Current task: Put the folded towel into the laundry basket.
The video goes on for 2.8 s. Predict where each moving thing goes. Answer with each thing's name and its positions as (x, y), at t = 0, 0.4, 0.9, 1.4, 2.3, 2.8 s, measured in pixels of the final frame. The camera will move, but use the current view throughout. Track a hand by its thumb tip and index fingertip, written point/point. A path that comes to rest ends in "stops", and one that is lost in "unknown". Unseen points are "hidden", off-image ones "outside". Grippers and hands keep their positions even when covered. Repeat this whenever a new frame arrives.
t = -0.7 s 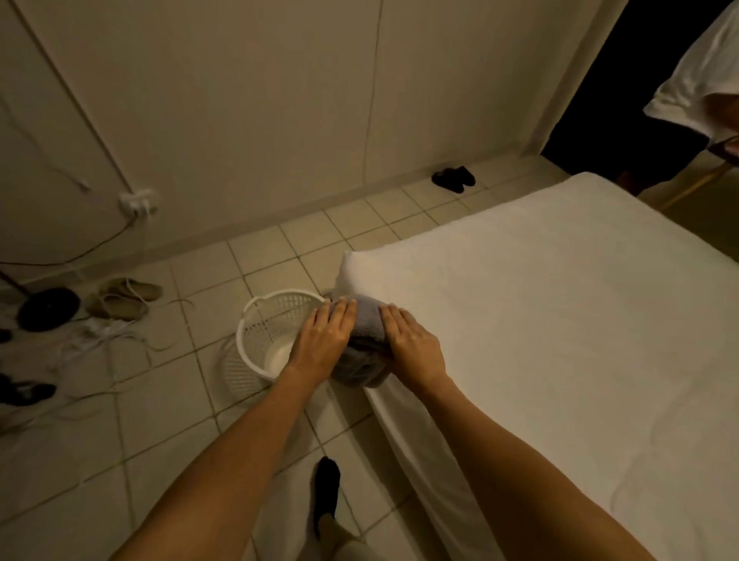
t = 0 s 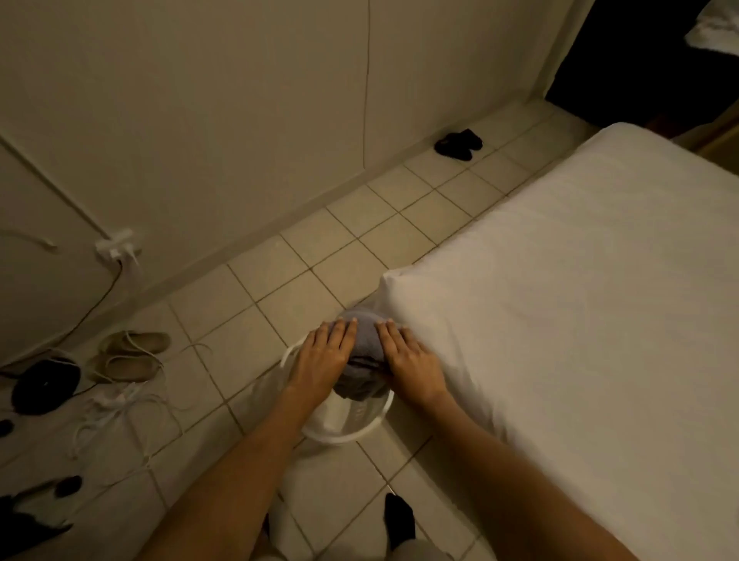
folded gray towel: (363, 353) (316, 333) (328, 347) (327, 359) (334, 378) (322, 383)
left hand: (340, 385)/(347, 329) (281, 363)/(307, 317) (294, 358)/(321, 337) (307, 352)/(320, 353) (317, 370)/(334, 370) (309, 375)/(333, 373)
right hand: (377, 386)/(386, 333) (313, 373)/(338, 329) (306, 384)/(340, 356) (301, 388)/(333, 372) (318, 397)/(339, 387) (306, 398)/(328, 386)

